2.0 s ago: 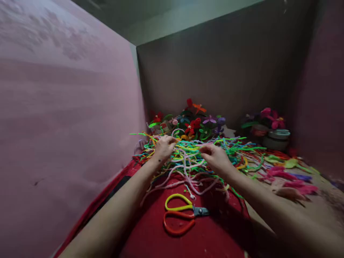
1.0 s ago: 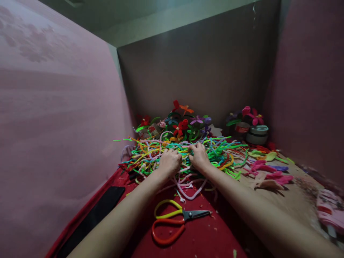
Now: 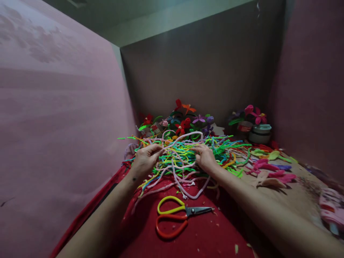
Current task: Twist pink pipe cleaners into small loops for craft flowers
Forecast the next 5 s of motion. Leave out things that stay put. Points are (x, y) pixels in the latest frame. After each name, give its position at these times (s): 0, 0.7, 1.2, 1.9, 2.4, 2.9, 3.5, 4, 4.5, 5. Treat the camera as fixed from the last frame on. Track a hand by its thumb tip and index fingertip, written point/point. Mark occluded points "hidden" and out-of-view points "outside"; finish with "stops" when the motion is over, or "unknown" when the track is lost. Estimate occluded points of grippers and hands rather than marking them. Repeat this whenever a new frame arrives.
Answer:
pale pink pipe cleaner: (182, 137) (206, 161) (204, 165) (206, 156) (207, 164) (198, 162) (188, 177) (190, 179) (189, 181) (189, 169)
left hand: (163, 152)/(165, 154) (182, 175)/(184, 179) (178, 163)/(178, 166) (185, 144)/(186, 147) (211, 160)/(211, 157) (187, 146)/(187, 154) (180, 146)/(184, 154) (172, 142)/(178, 153) (171, 142)/(181, 148) (180, 144)/(185, 143)
right hand: (197, 155)/(189, 151) (225, 145)/(223, 143) (246, 142)/(238, 141) (224, 155)/(218, 152) (211, 165)/(210, 175) (209, 168)/(205, 175) (200, 178)/(196, 188) (197, 187)/(193, 188) (199, 181)/(195, 195) (196, 183)/(202, 196)

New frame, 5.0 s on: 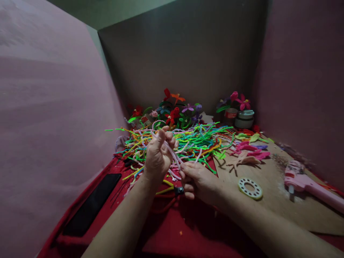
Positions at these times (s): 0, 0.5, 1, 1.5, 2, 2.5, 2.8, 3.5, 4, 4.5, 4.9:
pale pink pipe cleaner: (171, 152) (175, 139) (178, 140) (176, 139) (178, 142) (180, 145) (181, 146) (191, 148) (187, 155) (191, 149) (183, 147)
left hand: (162, 129)/(168, 129) (188, 149)/(190, 153) (189, 150)/(190, 153) (188, 151)/(186, 152) (186, 150)/(186, 155) (189, 150)/(187, 156) (193, 152)/(188, 160) (190, 158)/(189, 160) (187, 156)/(185, 160) (189, 156)/(187, 160) (183, 147)/(181, 154)
right hand: (178, 164)/(184, 175) (189, 153)/(183, 161) (187, 155)/(187, 165) (184, 159)/(187, 167) (185, 159)/(186, 165) (188, 156)/(189, 163) (190, 158)/(191, 163) (192, 159)/(194, 165) (192, 158)/(190, 165) (190, 159)/(191, 167) (187, 156)/(187, 164)

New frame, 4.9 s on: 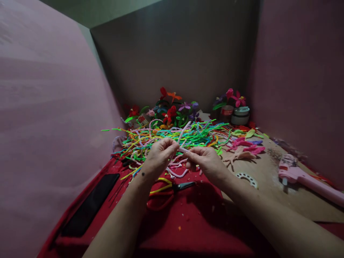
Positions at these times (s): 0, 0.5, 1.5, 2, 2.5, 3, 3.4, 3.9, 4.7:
pale pink pipe cleaner: (180, 145) (184, 150) (187, 160) (190, 162) (194, 150) stops
left hand: (180, 145)/(178, 152) (183, 153)/(180, 160) (185, 151)/(184, 157) (189, 151)/(187, 157) (195, 157)/(190, 162) (197, 157)/(190, 165) (197, 158)/(191, 166) (193, 160)/(190, 166) (193, 158)/(194, 162)
right hand: (183, 153)/(184, 161) (188, 152)/(183, 142) (184, 160)/(189, 169) (185, 160)/(187, 167) (189, 151)/(190, 154) (190, 150)/(189, 151) (193, 147)/(193, 148) (193, 147)/(193, 149) (193, 151)/(192, 152)

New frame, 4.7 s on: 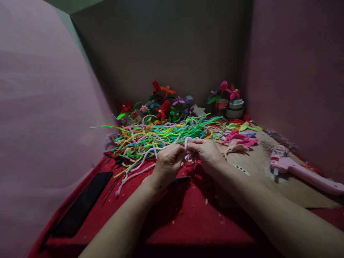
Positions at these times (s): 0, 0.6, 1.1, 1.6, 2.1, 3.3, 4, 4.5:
pale pink pipe cleaner: (188, 145) (186, 146) (186, 145) (189, 146) (186, 146) (186, 147) (179, 144) (181, 141)
left hand: (186, 153)/(187, 157) (187, 149)/(183, 152) (190, 152)/(186, 145) (187, 157)/(188, 153) (185, 152)/(184, 152) (185, 153)/(184, 157) (178, 145)/(178, 151) (178, 148)/(178, 151)

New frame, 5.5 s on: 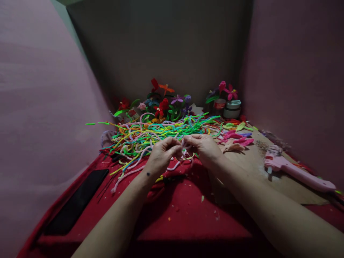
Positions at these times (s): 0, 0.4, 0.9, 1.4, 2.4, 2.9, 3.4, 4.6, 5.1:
pale pink pipe cleaner: (183, 145) (184, 146) (182, 141) (176, 144) (172, 154) (174, 153) (175, 146) (184, 141) (185, 140)
left hand: (183, 147)/(182, 148) (182, 154)/(183, 153) (183, 149)/(184, 152) (177, 142)/(179, 138) (174, 149)/(172, 154) (174, 149)/(168, 155) (176, 144)/(174, 149) (185, 149)/(182, 153) (186, 145)/(180, 152)
right hand: (184, 137)/(185, 145) (185, 137)/(184, 144) (183, 138)/(182, 146) (175, 148)/(179, 157) (170, 158)/(178, 165) (171, 161)/(179, 167) (173, 152)/(176, 160) (180, 143)/(179, 145) (182, 144)/(180, 145)

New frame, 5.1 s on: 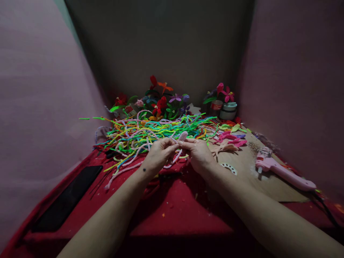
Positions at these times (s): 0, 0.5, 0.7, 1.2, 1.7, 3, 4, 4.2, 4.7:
pale pink pipe cleaner: (182, 139) (181, 140) (182, 139) (177, 141) (174, 144) (172, 146) (177, 144) (180, 143) (180, 144)
left hand: (183, 144)/(177, 151) (178, 141)/(171, 140) (177, 142)/(173, 139) (177, 144)/(175, 152) (178, 145)/(173, 152) (177, 144)/(176, 148) (174, 142)/(173, 146) (175, 143)/(173, 149) (178, 148)/(177, 148)
right hand: (179, 142)/(177, 143) (179, 144)/(176, 147) (178, 144)/(175, 147) (176, 144)/(172, 151) (174, 144)/(174, 154) (171, 151)/(169, 153) (175, 148)/(173, 149) (175, 145)/(176, 145) (175, 145)/(178, 148)

